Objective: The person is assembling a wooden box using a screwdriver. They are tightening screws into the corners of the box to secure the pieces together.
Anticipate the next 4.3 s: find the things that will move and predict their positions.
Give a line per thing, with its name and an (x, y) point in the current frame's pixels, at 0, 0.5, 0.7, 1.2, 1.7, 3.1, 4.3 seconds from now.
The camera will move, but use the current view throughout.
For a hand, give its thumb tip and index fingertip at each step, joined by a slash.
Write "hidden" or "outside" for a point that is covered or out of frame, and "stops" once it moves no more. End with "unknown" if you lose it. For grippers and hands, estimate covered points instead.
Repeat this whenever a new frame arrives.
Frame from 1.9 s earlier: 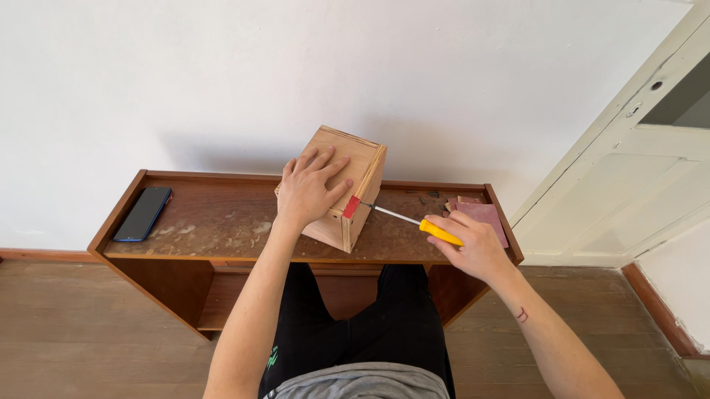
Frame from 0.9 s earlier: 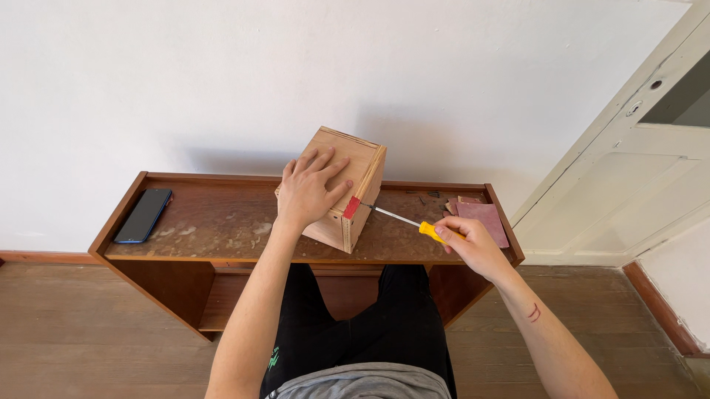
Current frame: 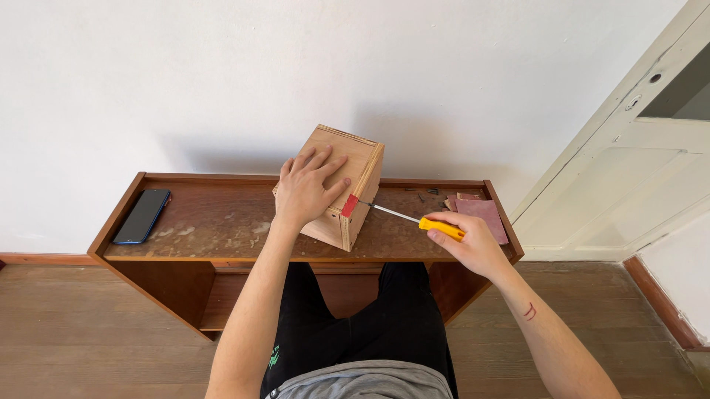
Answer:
right hand: (429, 235)/(426, 218) (430, 235)/(427, 218) (433, 234)/(432, 219) (422, 235)/(427, 230) (369, 200)/(362, 210) (425, 202)/(428, 199) (422, 241)/(423, 230)

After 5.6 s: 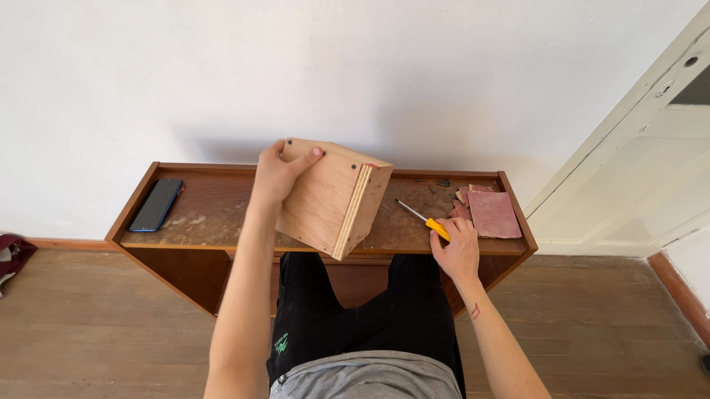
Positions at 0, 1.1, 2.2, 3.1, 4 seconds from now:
yellow-handled screwdriver: (427, 222) (427, 206) (428, 195) stops
left hand: (327, 148)/(310, 149) (339, 176)/(338, 140) (353, 172)/(347, 161) (358, 163)/(355, 152) (356, 164)/(354, 152)
right hand: (433, 230)/(435, 222) (439, 214)/(438, 207) (439, 202)/(439, 198) (437, 197)/(429, 192) (435, 201)/(432, 193)

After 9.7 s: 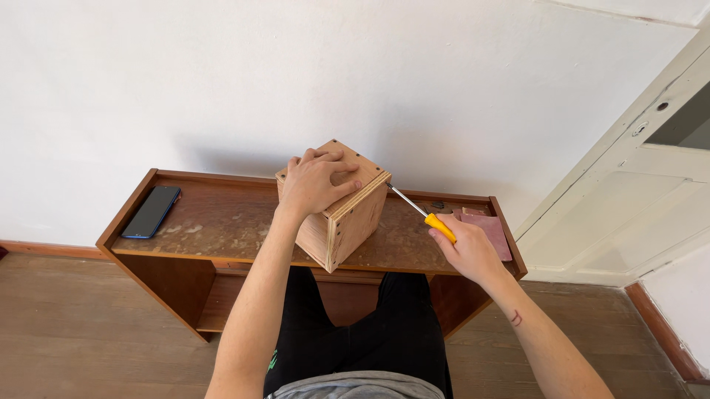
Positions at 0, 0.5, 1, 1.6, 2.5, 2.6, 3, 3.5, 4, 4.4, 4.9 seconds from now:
right hand: (434, 233)/(434, 219) (438, 230)/(437, 215) (436, 224)/(427, 229) (441, 216)/(429, 227) (438, 225)/(435, 213) (444, 217)/(430, 220) (437, 232)/(435, 213) (439, 229)/(438, 214) (443, 225)/(436, 221) stops

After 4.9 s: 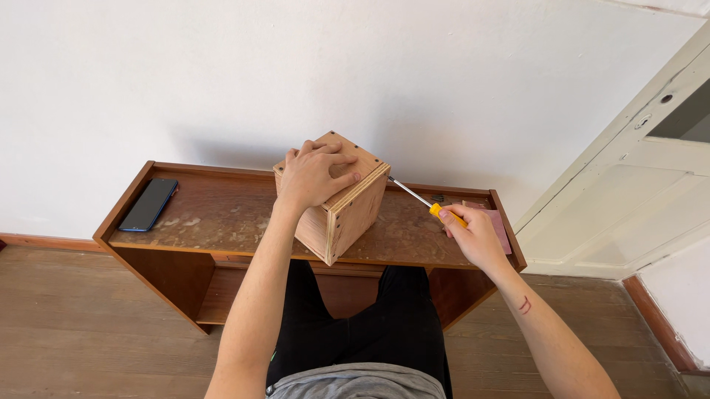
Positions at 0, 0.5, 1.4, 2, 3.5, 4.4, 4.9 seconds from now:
right hand: (442, 214)/(433, 217) (447, 209)/(436, 213) (443, 220)/(441, 200) (443, 220)/(442, 207) (449, 211)/(433, 214) (446, 212)/(431, 219) (441, 222)/(441, 203)

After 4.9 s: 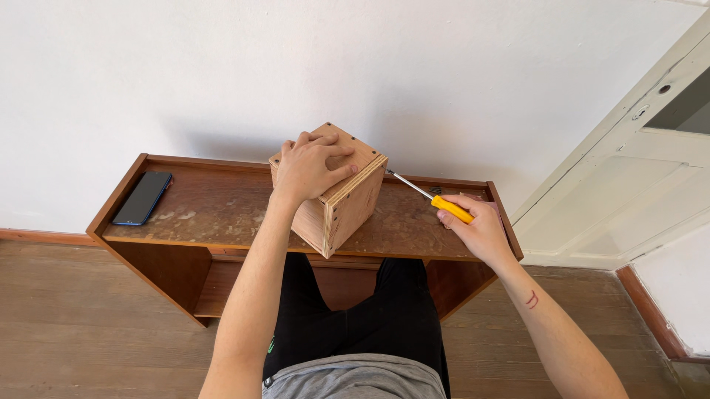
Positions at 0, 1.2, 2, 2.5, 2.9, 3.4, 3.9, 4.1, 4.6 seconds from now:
yellow-handled screwdriver: (433, 198) (435, 198) (435, 200) (433, 200) (433, 202) (430, 206) (436, 208) (438, 209) (416, 221)
right hand: (439, 215)/(439, 196) (439, 214)/(441, 197) (447, 205)/(438, 203) (450, 202)/(437, 201) (439, 215)/(440, 199) (434, 219)/(437, 205) (441, 217)/(441, 207) (441, 217)/(443, 211) (420, 224)/(427, 220)

